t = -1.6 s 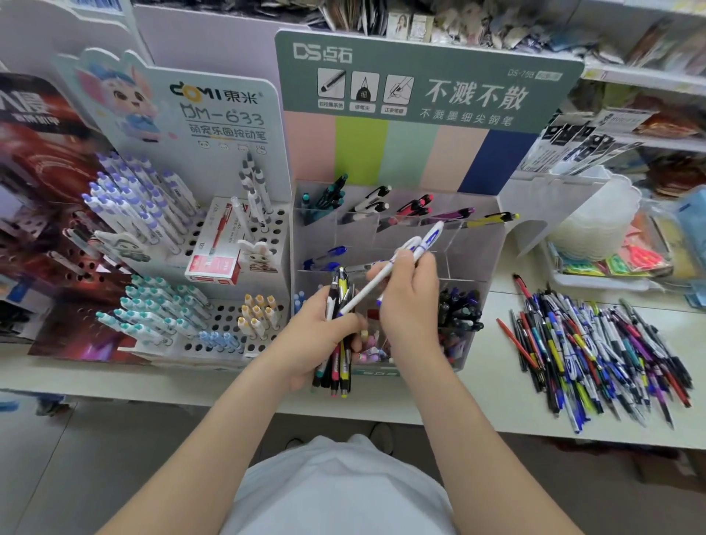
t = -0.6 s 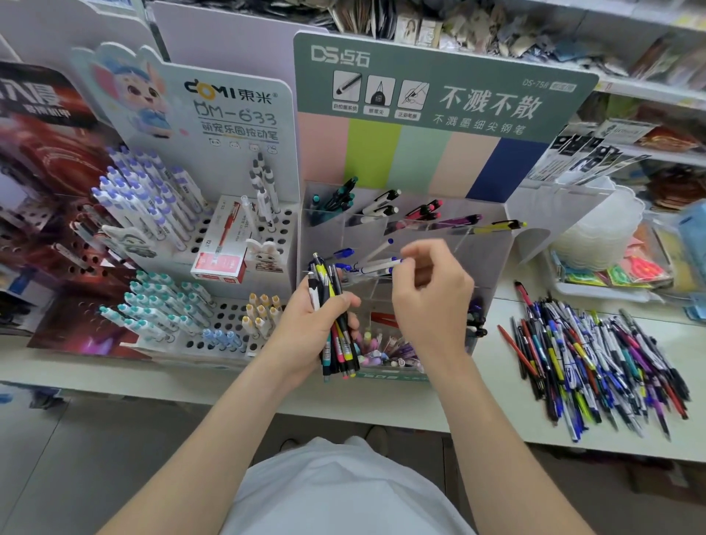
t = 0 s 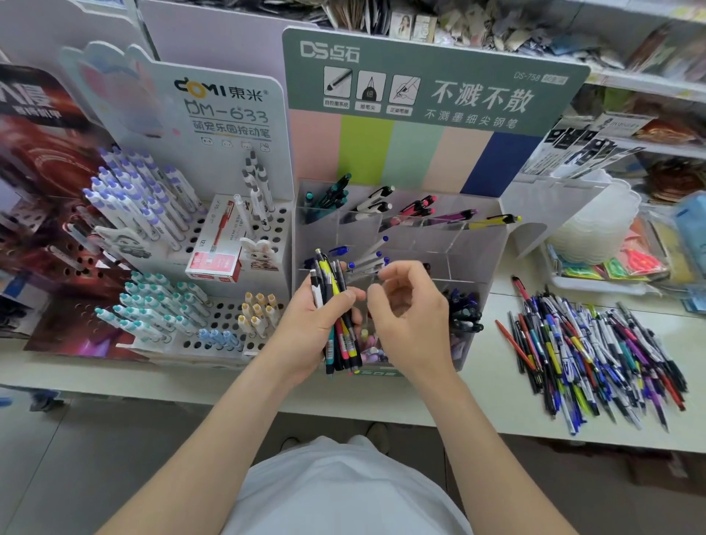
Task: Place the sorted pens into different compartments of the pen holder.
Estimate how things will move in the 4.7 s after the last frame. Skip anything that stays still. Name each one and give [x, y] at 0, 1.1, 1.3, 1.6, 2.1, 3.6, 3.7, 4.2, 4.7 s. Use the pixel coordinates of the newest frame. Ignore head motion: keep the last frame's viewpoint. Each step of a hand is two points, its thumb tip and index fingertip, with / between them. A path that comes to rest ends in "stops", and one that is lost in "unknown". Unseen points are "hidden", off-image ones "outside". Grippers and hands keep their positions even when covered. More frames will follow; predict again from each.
first bunch of assorted pens: [336, 313] [405, 299] [406, 295] [399, 300] [382, 314] [356, 357] [354, 347] [375, 330] [383, 317]
yellow and black pen: [332, 287] [472, 215] stops
slim black pen: hidden hidden hidden [412, 278] [415, 269] [515, 259] [543, 253] [457, 273] [446, 278]
pair of black pens: hidden hidden hidden hidden hidden [444, 267] [472, 261] [421, 309] [416, 278]
pair of teal and black pens: [330, 344] [397, 322] [401, 320] [394, 321] [375, 333] [348, 367] [346, 360] [372, 355] [387, 339]
pink and black pen: [342, 342] [409, 319] [412, 314] [407, 315] hidden hidden hidden hidden hidden
yellow and black pen: hidden [417, 314] [420, 307] [416, 310] [391, 330] hidden hidden hidden hidden
white and black pen: [318, 296] [387, 278] [384, 274] [376, 280] [367, 287] [369, 312] [363, 305] [385, 286] [369, 279]
left hand: [356, 294]/[351, 280] [423, 272]/[423, 246] [418, 270]/[423, 257] [406, 275]/[413, 258] [395, 288]/[401, 277] [393, 343]/[417, 308] [388, 327]/[407, 298] [423, 300]/[421, 280] [412, 281]/[410, 259]
right hand: [379, 285]/[383, 276] [507, 234]/[523, 209] [443, 283]/[444, 288] [430, 302]/[430, 289] [433, 288]/[428, 288] [483, 237]/[462, 240] [513, 234]/[488, 235] [433, 258]/[412, 262] [435, 291]/[424, 278]

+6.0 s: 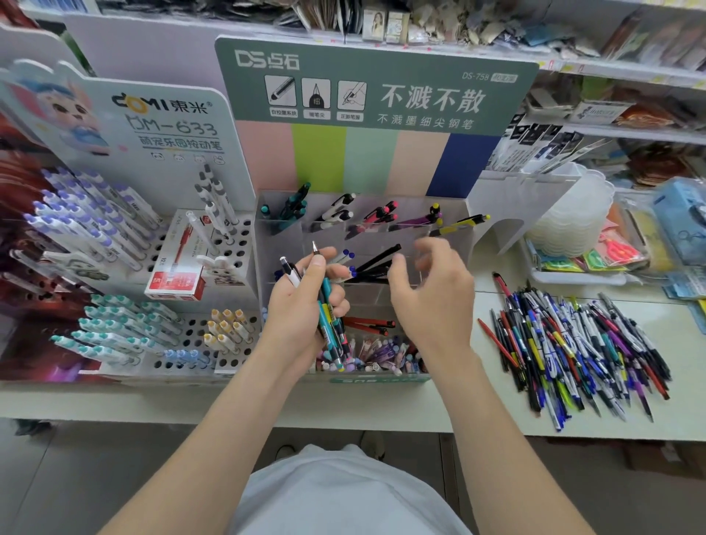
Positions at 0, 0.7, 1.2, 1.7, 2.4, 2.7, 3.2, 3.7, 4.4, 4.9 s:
first bunch of assorted pens: [324, 309] [330, 294] [292, 279] [256, 269] [268, 260] [261, 258] [256, 281] [267, 284] [321, 279] [322, 279]
pair of teal and black pens: [325, 309] [345, 288] [325, 248] [325, 189] [288, 193] [293, 198] [283, 198] [289, 206] stops
pink and black pen: hidden hidden [311, 285] [277, 270] [283, 262] [277, 264] [274, 274] [281, 272] [424, 201] [379, 212]
yellow and black pen: hidden [336, 299] [304, 292] [272, 276] [280, 274] [273, 276] [270, 288] [282, 293] [331, 282] [332, 278]
white and black pen: [295, 280] [314, 297] [282, 285] [252, 276] [262, 253] [255, 255] [255, 285] [263, 295] [309, 284] [311, 280]
left hand: [319, 261]/[335, 255] [330, 259]/[340, 251] [297, 247]/[315, 244] [250, 233]/[262, 218] [272, 221]/[284, 218] [264, 224]/[275, 219] [266, 263]/[266, 230] [268, 260]/[275, 236] [322, 245]/[337, 235] [317, 243]/[321, 253]
right hand: [400, 255]/[414, 248] [354, 302]/[358, 303] [331, 266]/[328, 270] [350, 212]/[353, 208] [312, 202]/[314, 189] [330, 172]/[328, 166] [295, 209]/[307, 188] [312, 246]/[311, 246] [444, 202]/[439, 196] [388, 233]/[387, 230]

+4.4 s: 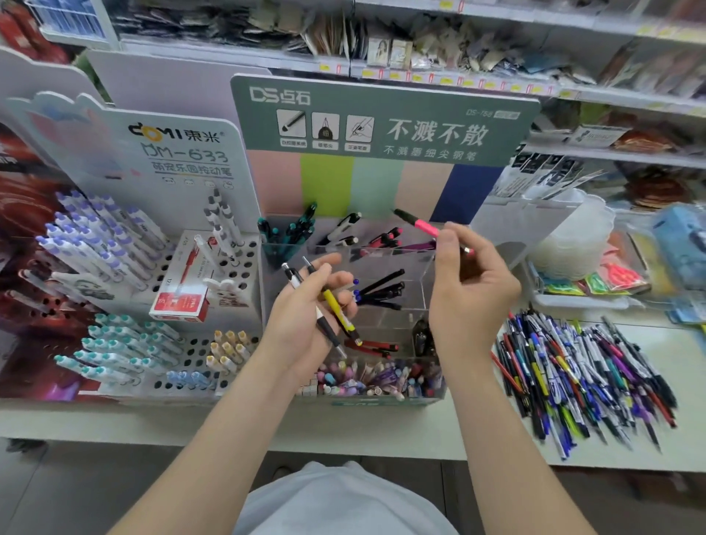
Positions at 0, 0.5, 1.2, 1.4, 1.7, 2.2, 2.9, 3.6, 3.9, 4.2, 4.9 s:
pink and black pen: [428, 229] [384, 237] [384, 237] [384, 237] [384, 237] [384, 237] [384, 237] [384, 237] hidden hidden hidden
yellow and black pen: [334, 306] [336, 302] [505, 233] [460, 242] [438, 239] stops
white and black pen: [312, 307] [315, 304] [369, 313] [376, 313] [381, 314] [381, 319] [342, 230] [342, 230] hidden hidden hidden
left hand: [327, 270]/[342, 260] [322, 269]/[326, 280] [382, 271]/[380, 284] [377, 286]/[389, 289] [378, 290]/[402, 285] [389, 300]/[383, 292] [308, 313]/[322, 306] [517, 389]/[525, 395] [510, 381]/[511, 365] [482, 360]/[491, 334] [470, 335]/[462, 329]
right hand: [449, 232]/[443, 227] [393, 260]/[392, 258] [525, 236]/[517, 229] [478, 240]/[470, 232] [462, 244]/[454, 219] [402, 293]/[389, 296] [378, 267]/[376, 246] [539, 404]/[532, 397] [536, 422]/[548, 418] [532, 417]/[540, 414] [526, 426]/[532, 412]

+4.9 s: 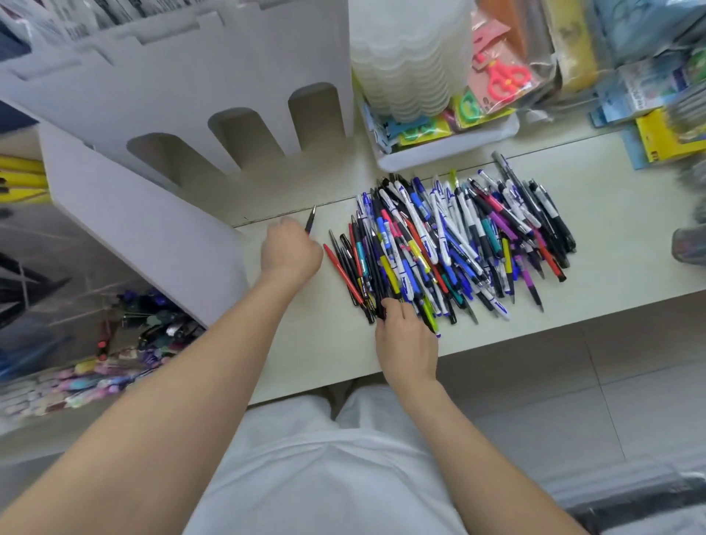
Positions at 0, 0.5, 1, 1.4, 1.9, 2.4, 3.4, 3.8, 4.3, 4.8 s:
second bunch of assorted pens: [357, 265] [340, 263] [331, 279] [332, 271] [328, 273] [359, 299] [333, 263] [335, 225] [339, 288] [307, 325]
yellow and black pen: hidden hidden hidden hidden hidden hidden [360, 274] [364, 284] [352, 330] [295, 377]
pair of red pens: hidden hidden hidden hidden hidden hidden [299, 249] [319, 226] [328, 268] [290, 307]
left hand: [300, 244]/[294, 238] [348, 261]/[305, 257] [339, 283]/[298, 268] [315, 304]/[323, 287] [297, 301]/[313, 290] [320, 294]/[330, 299] [330, 232]/[336, 244] [374, 232]/[346, 221] [373, 291]/[368, 277] [341, 346]/[346, 296]
right hand: [382, 331]/[386, 315] [371, 338]/[356, 318] [362, 288]/[368, 277] [332, 296]/[353, 274] [341, 295]/[350, 284] [348, 311]/[360, 306] [368, 250]/[373, 232] [355, 262]/[327, 253] [361, 224]/[333, 233] [344, 216]/[325, 223]

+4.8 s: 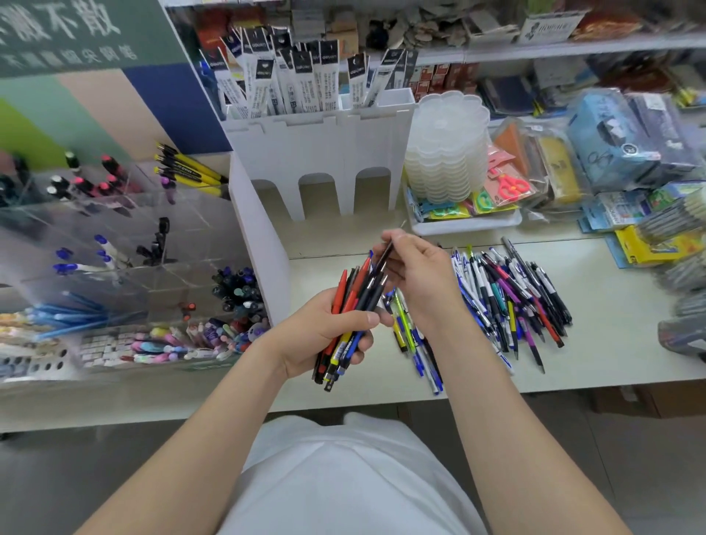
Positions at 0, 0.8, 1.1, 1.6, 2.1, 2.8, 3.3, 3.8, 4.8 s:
second bunch of assorted pens: [351, 318] [121, 342] [85, 350] [80, 337] [52, 310] outside outside [23, 322] [45, 312]
teal and black pen: hidden hidden hidden [122, 303] [60, 247] outside [7, 183] stops
slim black pen: hidden hidden hidden hidden [149, 280] [81, 270] [56, 266] [176, 239] [168, 258]
yellow and black pen: [340, 347] [155, 353] [132, 359] [120, 344] [105, 315] [56, 316] [51, 313] [79, 338] [89, 313]
pair of red pens: [347, 292] outside outside outside outside outside outside outside outside
left hand: [381, 322]/[387, 295] [136, 315]/[160, 307] [105, 328]/[133, 315] [91, 313]/[112, 297] [51, 274]/[93, 271] outside/[8, 260] outside/[9, 257] [20, 289]/[36, 270] [41, 276]/[57, 269]
right hand: [395, 238]/[380, 241] [153, 324]/[154, 311] [97, 347]/[112, 318] [122, 319]/[132, 294] [76, 323]/[106, 283] outside outside [131, 243]/[128, 235] [85, 332]/[90, 313]

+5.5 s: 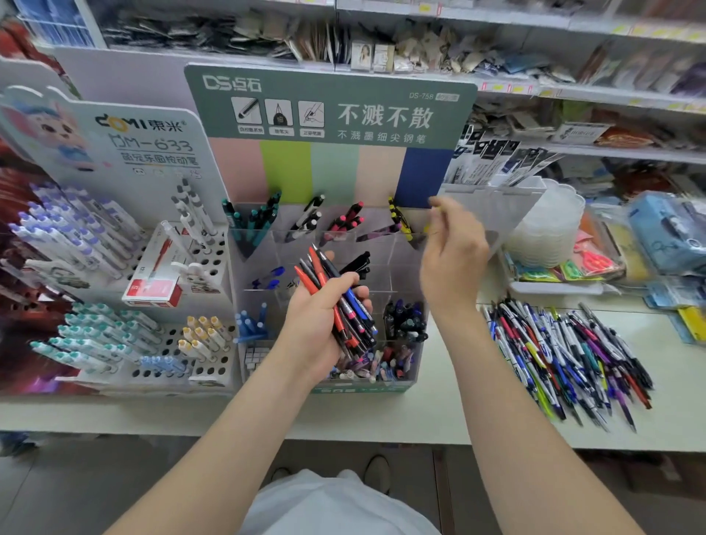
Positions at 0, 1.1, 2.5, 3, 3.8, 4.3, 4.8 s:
second bunch of assorted pens: [339, 303] [330, 319] [288, 339] [283, 312] [299, 307] [307, 282] [313, 279]
pair of red pens: [316, 280] [332, 293] [328, 327] stops
pair of pink and black pens: hidden [342, 344] [291, 358] [293, 326] [312, 288] [379, 209] [336, 216]
left hand: [355, 280]/[356, 277] [343, 316]/[342, 292] [290, 332]/[283, 301] [298, 311]/[297, 280] [311, 300]/[323, 286] [317, 279]/[310, 247] [324, 273]/[318, 252]
right hand: [444, 213]/[439, 200] [351, 325]/[356, 313] [352, 326]/[350, 322] [318, 353]/[311, 318] [335, 298]/[322, 286] [404, 221]/[406, 198] [350, 212]/[347, 197]

